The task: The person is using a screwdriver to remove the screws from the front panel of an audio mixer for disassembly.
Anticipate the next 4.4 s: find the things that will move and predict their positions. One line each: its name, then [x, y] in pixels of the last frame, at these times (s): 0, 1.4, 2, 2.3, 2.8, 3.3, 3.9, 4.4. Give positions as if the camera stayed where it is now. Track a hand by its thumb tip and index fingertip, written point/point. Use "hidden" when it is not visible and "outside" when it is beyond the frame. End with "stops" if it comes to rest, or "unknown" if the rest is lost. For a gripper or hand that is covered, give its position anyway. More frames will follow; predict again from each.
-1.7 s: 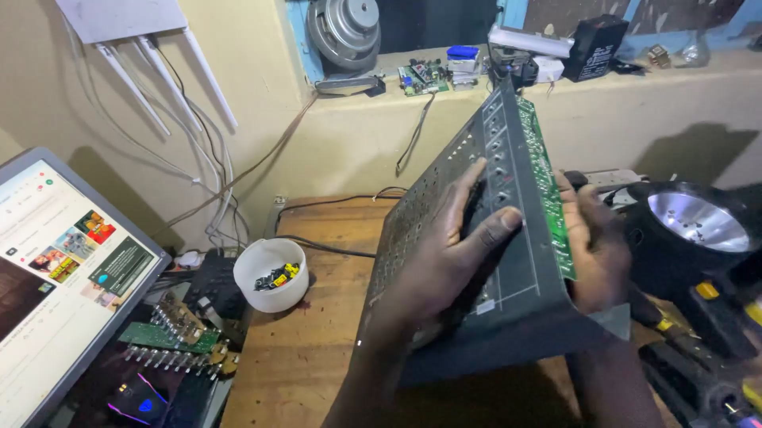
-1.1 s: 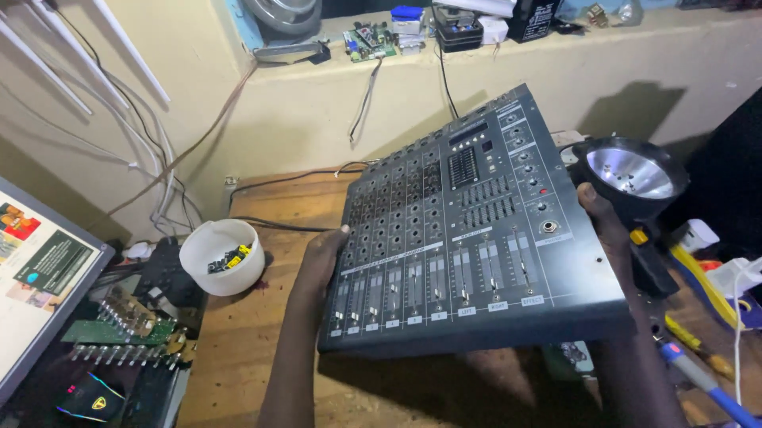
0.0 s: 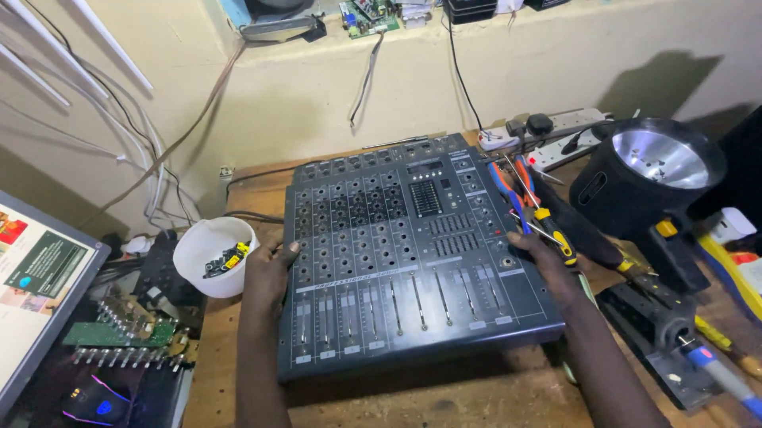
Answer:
dark grey audio mixer: [399, 256] [396, 273] stops
yellow and black screwdriver: [552, 233] [563, 232] [622, 180] [544, 192] [533, 197] [534, 182] hidden hidden
left hand: [298, 242]/[298, 231] [302, 263]/[297, 251] [446, 247]/[446, 222] [498, 253]/[518, 241] [503, 255]/[518, 245] [491, 279]/[497, 249] [464, 276]/[480, 254] [500, 268]/[507, 248]
right hand: [502, 245]/[500, 240] [559, 239]/[569, 227] [611, 169]/[645, 126] [529, 185]/[544, 147] [513, 187]/[522, 148] [527, 189]/[522, 165] [492, 213]/[498, 197] [517, 211]/[517, 200]

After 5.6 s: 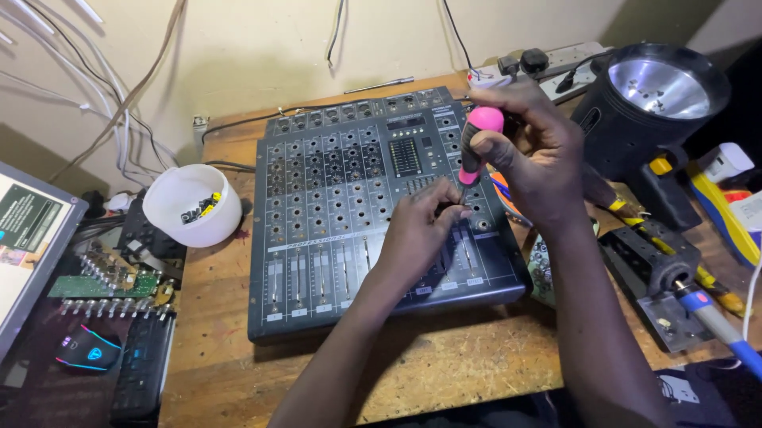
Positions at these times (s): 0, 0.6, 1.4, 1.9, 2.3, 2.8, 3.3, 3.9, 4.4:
pink and black screwdriver: [477, 147] [486, 149] [474, 161] [473, 157] [484, 144] [479, 148] [467, 142] [459, 153] [486, 147]
left hand: [470, 212]/[465, 216] [468, 211]/[478, 196] [472, 213]/[463, 210] [471, 208]/[463, 209] [476, 204]/[460, 209] [476, 208]/[453, 204] [482, 204]/[454, 209] [502, 202]/[480, 152] [507, 200]/[473, 146]
right hand: [479, 141]/[478, 97] [511, 134]/[480, 111] [463, 83]/[458, 146] [472, 73]/[460, 142] [475, 75]/[449, 113] [468, 103]/[465, 131] [474, 100]/[444, 110] [460, 147]/[451, 113] [450, 152]/[451, 95]

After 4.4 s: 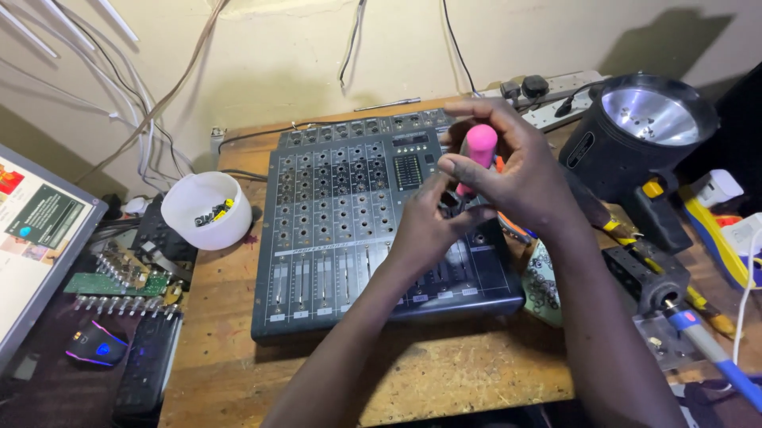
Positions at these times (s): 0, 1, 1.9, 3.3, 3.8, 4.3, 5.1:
pink and black screwdriver: [475, 159] [511, 174] [507, 226] [506, 250] [495, 242] [503, 246] [511, 236]
left hand: [495, 208]/[468, 160] [445, 237]/[435, 236] [482, 279]/[493, 270] [491, 287]/[485, 275] [499, 281]/[463, 275] [490, 285]/[493, 278] [495, 277]/[500, 264]
right hand: [443, 163]/[445, 113] [485, 172]/[483, 129] [481, 227]/[485, 181] [514, 184]/[487, 223] [509, 204]/[490, 208] [528, 224]/[469, 214] [474, 232]/[477, 182]

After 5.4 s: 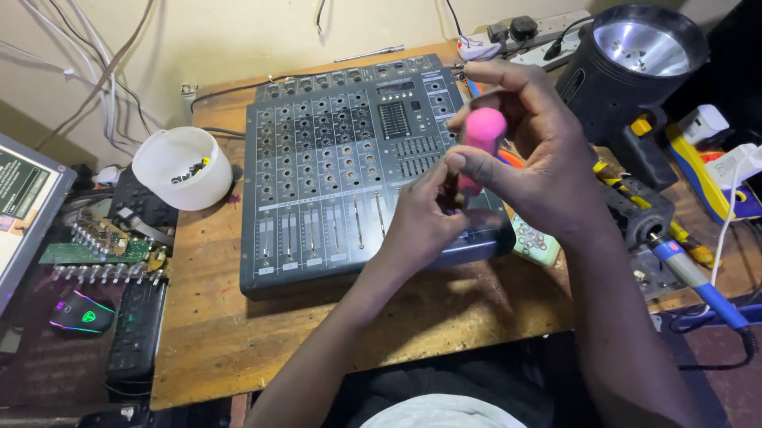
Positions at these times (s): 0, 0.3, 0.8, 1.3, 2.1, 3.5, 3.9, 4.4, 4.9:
pink and black screwdriver: [479, 150] [494, 130] [512, 100] [527, 90] [430, 93] [405, 91] [424, 98] [411, 108] [416, 101]
left hand: [500, 219]/[477, 171] [456, 219]/[455, 198] [447, 212]/[444, 203] [434, 180]/[434, 160] [414, 172]/[423, 158] [414, 160]/[427, 144] [423, 168]/[428, 149] [428, 165]/[418, 168] [427, 165]/[432, 157]
right hand: [448, 154]/[471, 74] [474, 122]/[482, 67] [495, 86]/[509, 30] [516, 68]/[538, 16] [409, 80]/[423, 39] [423, 48]/[395, 44] [418, 30]/[402, 49] [391, 17]/[378, 63] [392, 23]/[388, 75]

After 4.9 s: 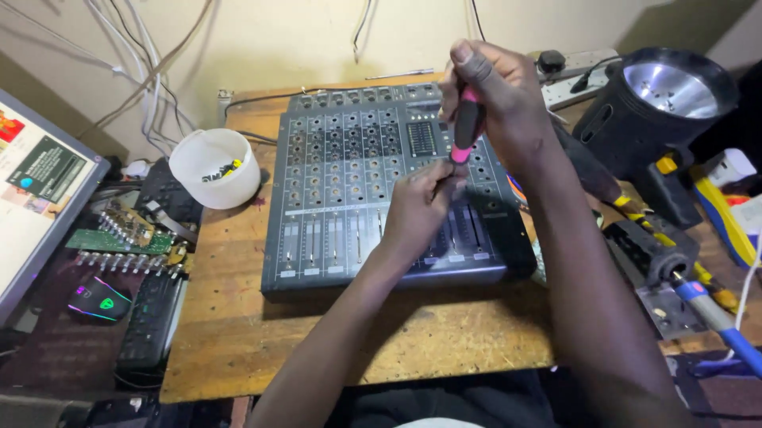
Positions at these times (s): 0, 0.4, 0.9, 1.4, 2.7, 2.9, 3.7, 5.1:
pink and black screwdriver: [468, 121] [472, 127] [464, 118] [429, 173] [458, 110] [462, 113] [499, 79] [487, 159]
left hand: [462, 183]/[467, 176] [469, 182]/[464, 177] [455, 178]/[469, 174] [448, 183]/[454, 192] [454, 173]/[467, 173] [476, 184]/[452, 185] [452, 198]/[457, 178] [464, 237]/[464, 233]
right hand: [456, 48]/[442, 95] [451, 72]/[457, 110] [481, 62]/[459, 66] [417, 133]/[406, 103] [448, 98]/[442, 67] [447, 106]/[435, 66] [459, 76]/[478, 29] [452, 165]/[464, 119]

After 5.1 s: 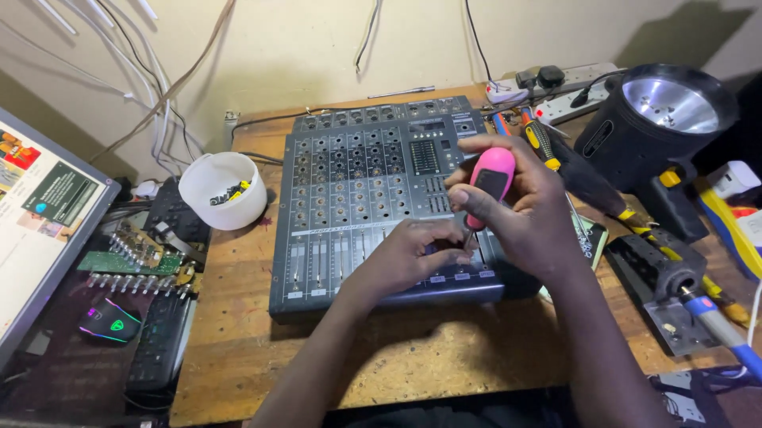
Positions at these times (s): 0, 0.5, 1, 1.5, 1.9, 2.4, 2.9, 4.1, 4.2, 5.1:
pink and black screwdriver: [488, 187] [488, 199] [482, 205] [476, 203] [482, 206] [495, 209] [478, 204] [504, 166] [501, 160] [511, 143]
left hand: [468, 259]/[468, 255] [469, 265]/[464, 262] [478, 269]/[475, 266] [487, 266]/[479, 268] [485, 262]/[487, 243] [471, 256]/[485, 260] [473, 255]/[491, 244] [445, 253]/[449, 235] [452, 250]/[452, 230] [420, 209]/[428, 201]
right hand: [453, 193]/[465, 148] [454, 207]/[459, 156] [477, 132]/[468, 194] [474, 184]/[454, 161] [480, 191]/[465, 169] [464, 191]/[461, 166] [481, 183]/[463, 154] [473, 141]/[484, 92] [473, 132]/[484, 85] [493, 107]/[510, 68]

